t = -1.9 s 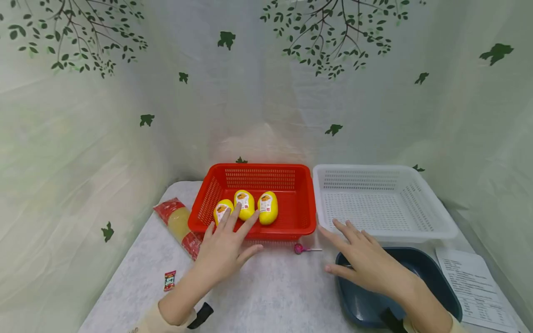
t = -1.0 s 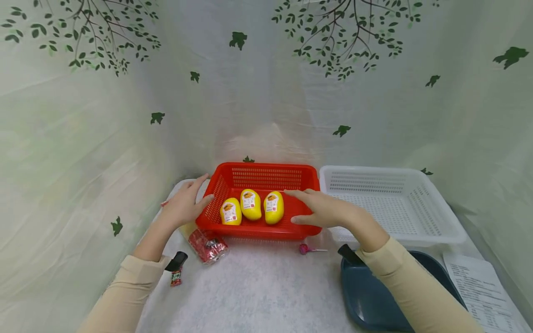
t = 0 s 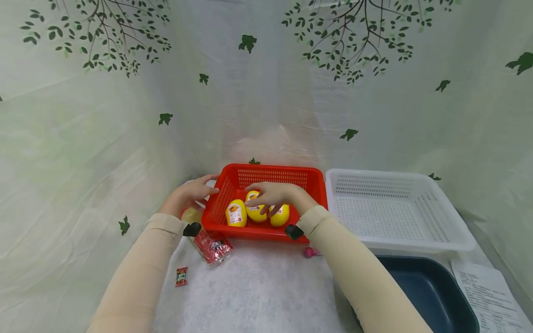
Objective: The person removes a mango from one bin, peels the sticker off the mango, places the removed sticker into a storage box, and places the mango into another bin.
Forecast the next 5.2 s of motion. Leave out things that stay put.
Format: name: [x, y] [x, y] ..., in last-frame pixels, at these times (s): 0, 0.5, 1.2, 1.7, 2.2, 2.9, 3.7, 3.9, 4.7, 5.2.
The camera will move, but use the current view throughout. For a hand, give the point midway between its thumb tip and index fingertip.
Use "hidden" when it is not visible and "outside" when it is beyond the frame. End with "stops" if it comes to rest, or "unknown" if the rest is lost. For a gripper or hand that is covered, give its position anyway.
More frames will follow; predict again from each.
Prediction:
yellow mango: [236, 215] [236, 215] [236, 215] [236, 215] [236, 215] [237, 212] [242, 206] [243, 205] [259, 203] [269, 211]
white printed fruit sticker: [235, 215] [235, 215] [235, 215] [235, 215] [235, 217] [235, 211] [240, 202] [241, 201] [258, 200] [268, 207]
right hand: [238, 200] [229, 198] [226, 201] [224, 201] [224, 207] [225, 204] [231, 196] [231, 194] [248, 192] [258, 199]

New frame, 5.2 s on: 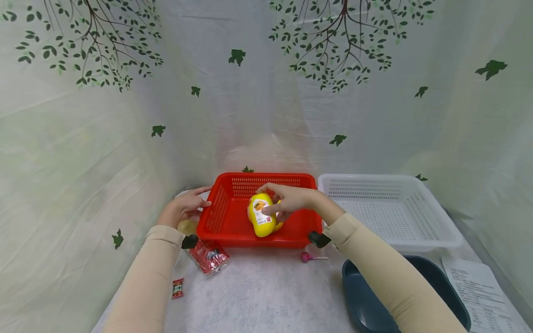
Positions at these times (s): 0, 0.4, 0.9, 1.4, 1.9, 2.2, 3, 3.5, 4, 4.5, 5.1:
yellow mango: [262, 216] [269, 217] [274, 226] [279, 244] [277, 269] [278, 280] [275, 296] [275, 301] stops
white printed fruit sticker: [261, 212] [269, 215] [274, 223] [280, 241] [278, 266] [279, 278] [275, 294] [276, 298] stops
left hand: [204, 194] [204, 193] [205, 193] [205, 193] [204, 194] [204, 194] [204, 194] [204, 194] [205, 195] [204, 203] [201, 219]
right hand: [252, 205] [259, 207] [265, 215] [271, 232] [268, 256] [269, 267] [266, 282] [265, 287] [266, 287] [266, 286] [270, 286]

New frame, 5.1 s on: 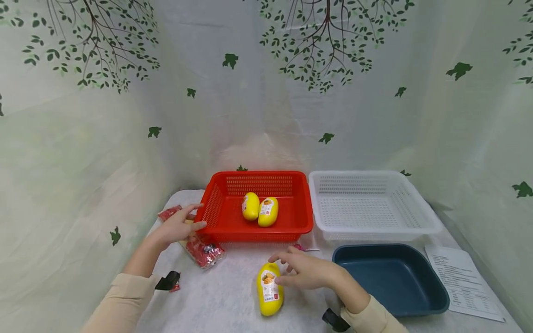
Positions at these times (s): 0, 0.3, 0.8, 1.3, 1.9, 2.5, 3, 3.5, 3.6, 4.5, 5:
left hand: [197, 215] [193, 225] [218, 255] [252, 280] [261, 281] stops

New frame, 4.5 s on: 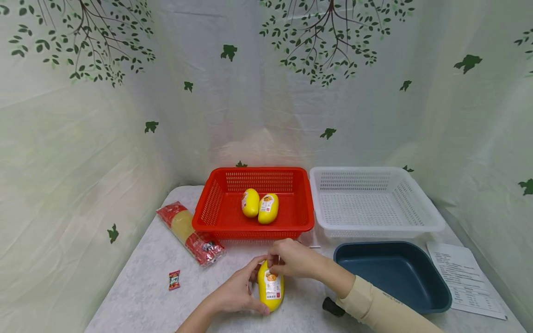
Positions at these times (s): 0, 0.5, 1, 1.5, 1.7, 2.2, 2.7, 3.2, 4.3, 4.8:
right hand: [263, 271] [264, 272] [265, 273] [262, 270] [262, 272] [265, 273] [266, 274] [269, 275] stops

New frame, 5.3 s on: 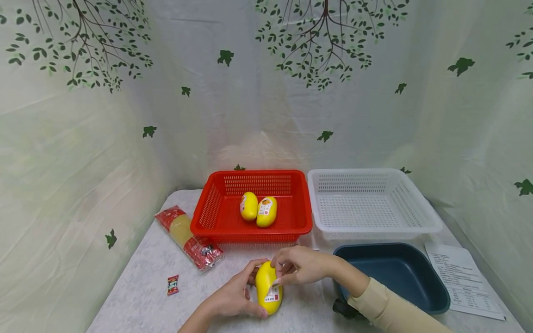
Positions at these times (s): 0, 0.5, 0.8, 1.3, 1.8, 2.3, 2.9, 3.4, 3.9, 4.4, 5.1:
white printed fruit sticker: [273, 292] [274, 294] [275, 294] [275, 294] [275, 294] [276, 292] [287, 278] [307, 271] [334, 267] [353, 269] [358, 283]
right hand: [271, 281] [274, 282] [275, 282] [276, 283] [277, 283] [277, 283] [279, 273] [299, 267] [328, 263] [348, 265] [350, 279]

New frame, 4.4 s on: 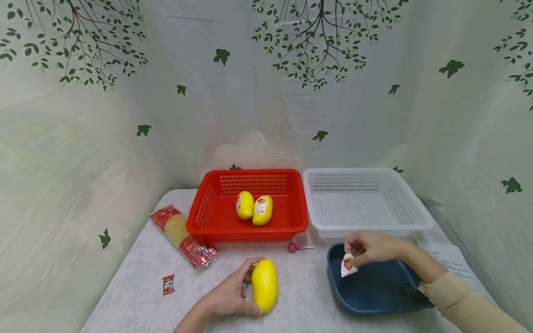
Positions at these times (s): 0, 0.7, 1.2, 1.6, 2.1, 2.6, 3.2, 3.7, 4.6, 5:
yellow mango: [265, 287] [265, 287] [265, 286] [265, 286] [265, 286] [265, 287] [266, 286] [266, 280] [270, 229] [284, 201]
white printed fruit sticker: [348, 266] [353, 280] [353, 277] [354, 279] stops
left hand: [257, 281] [257, 281] [257, 281] [257, 280] [258, 281] [258, 281] [259, 281] [259, 274] [261, 225] [276, 198]
right hand: [343, 263] [345, 276] [344, 275] [345, 277] [345, 276] [344, 273] [355, 245] [377, 215] [415, 207] [418, 209]

